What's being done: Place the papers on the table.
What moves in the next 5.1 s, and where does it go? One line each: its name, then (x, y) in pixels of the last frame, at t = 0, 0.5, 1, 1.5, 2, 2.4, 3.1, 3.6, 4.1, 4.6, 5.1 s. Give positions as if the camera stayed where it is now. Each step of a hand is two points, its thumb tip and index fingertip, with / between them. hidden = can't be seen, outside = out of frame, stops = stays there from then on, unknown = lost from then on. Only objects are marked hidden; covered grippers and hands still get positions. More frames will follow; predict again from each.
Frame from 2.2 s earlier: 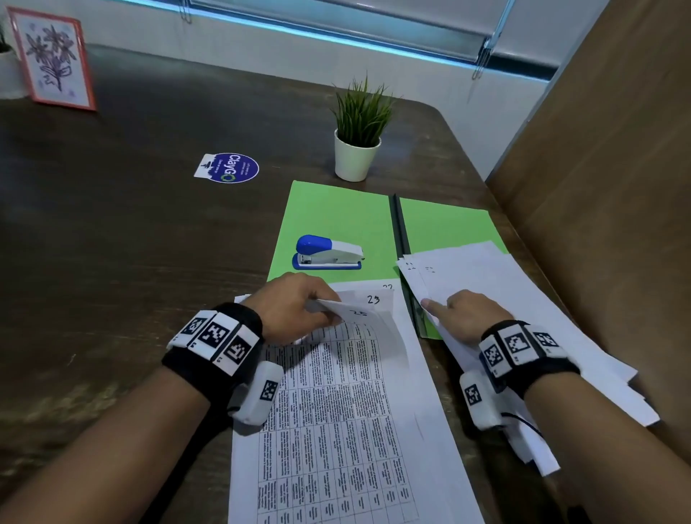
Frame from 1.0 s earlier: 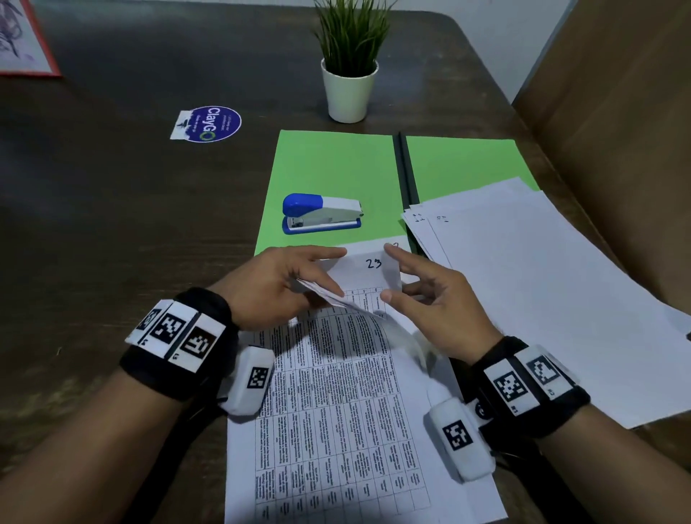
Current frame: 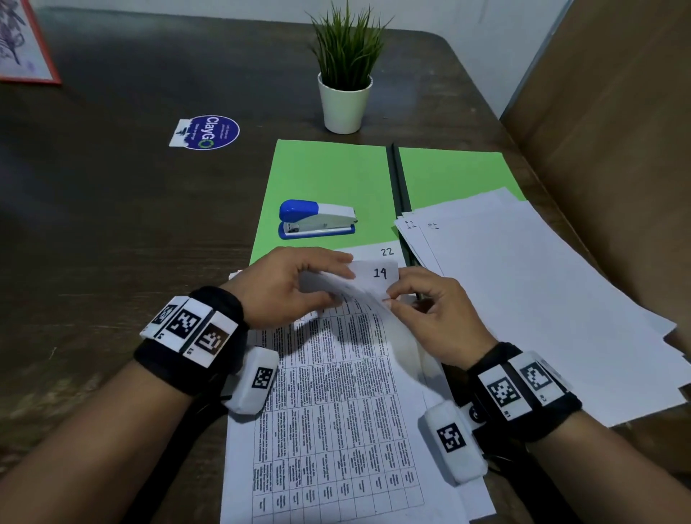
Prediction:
printed sheet numbered 14: (373, 277) (373, 276) (374, 275) (374, 274) (371, 278) (380, 282) (394, 288) (519, 219) (525, 218) (539, 296) (537, 309)
left hand: (337, 300)/(352, 278) (338, 301)/(349, 292) (344, 293)/(358, 259) (342, 297)/(359, 279) (341, 300)/(350, 295) stops
right hand: (380, 302)/(385, 305) (387, 293)/(380, 268) (389, 290)/(389, 252) (389, 294)/(385, 286) (391, 288)/(383, 258) (390, 296)/(387, 294) (407, 287)/(430, 310) (615, 99)/(613, 145) (490, 227)/(507, 237) (440, 257)/(447, 264) (419, 237)/(419, 240)

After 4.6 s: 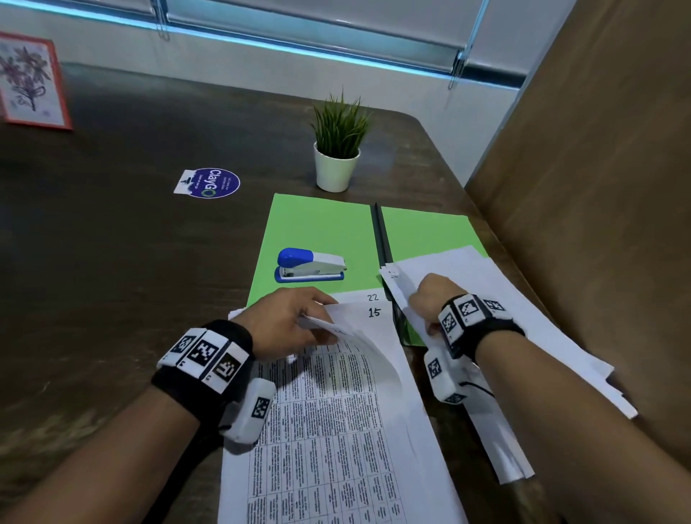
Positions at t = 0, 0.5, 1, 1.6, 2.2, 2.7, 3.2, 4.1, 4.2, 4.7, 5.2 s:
printed sheet numbered 14: (502, 340) (500, 350) (506, 354) (506, 354) (506, 354) (506, 354) hidden hidden hidden hidden hidden
printed sheet numbered 15: (373, 320) (366, 323) (370, 324) (370, 330) (425, 391) (540, 199) (504, 362) stops
right hand: (419, 304)/(425, 310) (402, 286)/(402, 288) (381, 324)/(384, 308) (381, 334)/(409, 360) (449, 324)/(458, 345) (598, 169)/(599, 180) (423, 309)/(428, 312) (373, 331)/(373, 301) (373, 330)/(374, 293) (379, 344)/(378, 339) (377, 323)/(384, 341)

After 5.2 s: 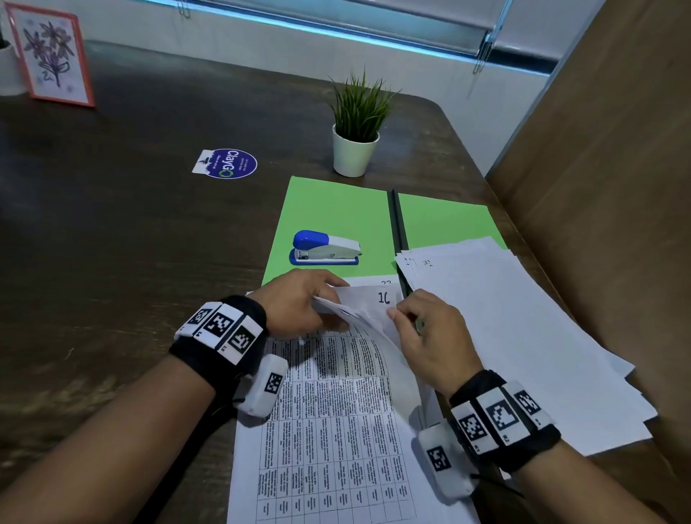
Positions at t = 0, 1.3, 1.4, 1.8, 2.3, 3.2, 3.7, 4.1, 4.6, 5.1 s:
printed sheet numbered 16: (378, 304) (567, 260) (587, 256) (519, 346) stops
printed sheet numbered 17: hidden (382, 303) (384, 304) (382, 302) (370, 300) (378, 303) (380, 315) (409, 347) (430, 354) (546, 190)
printed sheet numbered 18: hidden hidden hidden hidden hidden hidden (380, 298) (385, 305) (391, 313) (397, 322)

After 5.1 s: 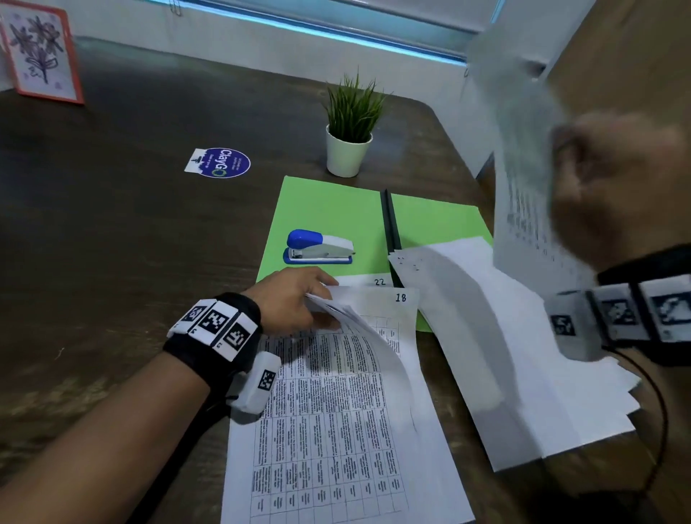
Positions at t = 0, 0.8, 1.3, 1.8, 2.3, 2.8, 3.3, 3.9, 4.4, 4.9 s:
printed sheet numbered 17: (534, 189) (503, 309) (503, 309) (503, 309) hidden hidden hidden hidden hidden hidden
printed sheet numbered 18: (391, 319) (386, 319) (394, 319) (536, 181) (520, 315) (514, 323) stops
left hand: (338, 327)/(337, 320) (336, 326)/(337, 320) (337, 326)/(337, 319) (338, 307)/(330, 287) (333, 297)/(338, 282) (334, 303)/(335, 299) (334, 276)/(310, 302) stops
right hand: (572, 134)/(568, 161) (436, 262)/(437, 299) (407, 336)/(434, 350) (611, 82)/(604, 96) (430, 280)/(429, 281) (423, 289)/(442, 309) (391, 318)/(390, 275) (384, 322)/(382, 285) (386, 321)/(383, 296) (383, 327)/(377, 313)

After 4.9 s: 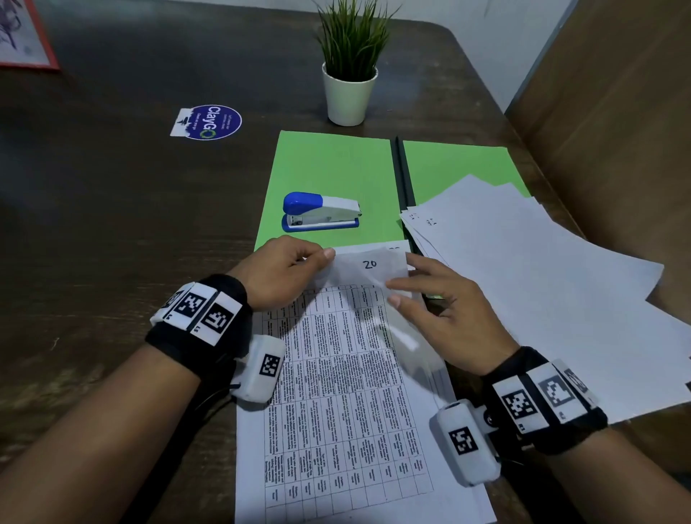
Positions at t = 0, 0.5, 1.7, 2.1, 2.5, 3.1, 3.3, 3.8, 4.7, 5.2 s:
printed sheet numbered 19: hidden (391, 268) hidden (394, 267) (400, 268) (418, 278) (444, 276) (486, 130) (560, 303) (560, 303)
printed sheet numbered 22: (382, 253) (382, 253) (382, 253) (382, 253) (382, 253) (450, 379) (474, 422) (386, 226) stops
left hand: (333, 248)/(308, 281) (329, 303)/(335, 295) (332, 313)/(333, 303) (333, 317)/(328, 307) (332, 333)/(338, 310) (334, 278)/(337, 290) (335, 280)/(331, 289) (346, 270)/(338, 287) (351, 281)/(348, 289) (335, 260)/(319, 285)
right hand: (392, 300)/(385, 284) (378, 322)/(387, 347) (404, 280)/(403, 272) (390, 279)/(401, 268) (400, 266)/(422, 298) (418, 307)/(447, 319) (473, 208)/(492, 239) (473, 141)/(506, 167) (447, 239)/(454, 271) (406, 269)/(411, 245)

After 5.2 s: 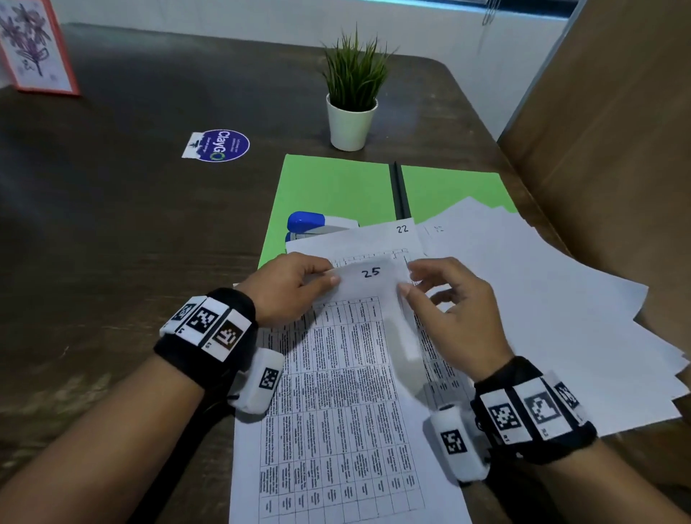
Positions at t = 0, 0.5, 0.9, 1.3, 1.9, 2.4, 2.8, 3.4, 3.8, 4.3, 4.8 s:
printed sheet numbered 20: hidden hidden hidden (364, 282) (362, 284) (365, 296) (367, 286) (366, 302) (379, 304) (422, 332) (553, 131)
left hand: (336, 276)/(320, 299) (339, 266)/(310, 291) (338, 264)/(309, 289) (345, 272)/(335, 298) (340, 295)/(339, 296) (339, 297)/(342, 297) (343, 290)/(354, 261) (341, 302)/(359, 289) (338, 301)/(327, 295) (334, 296)/(316, 298) (336, 296)/(332, 294)
right hand: (403, 285)/(408, 262) (383, 291)/(384, 274) (381, 303)/(380, 272) (376, 315)/(373, 311) (385, 302)/(388, 265) (382, 306)/(381, 295) (384, 302)/(395, 327) (379, 315)/(375, 324) (406, 293)/(397, 292) (467, 284)/(475, 309) (573, 65)/(595, 105)

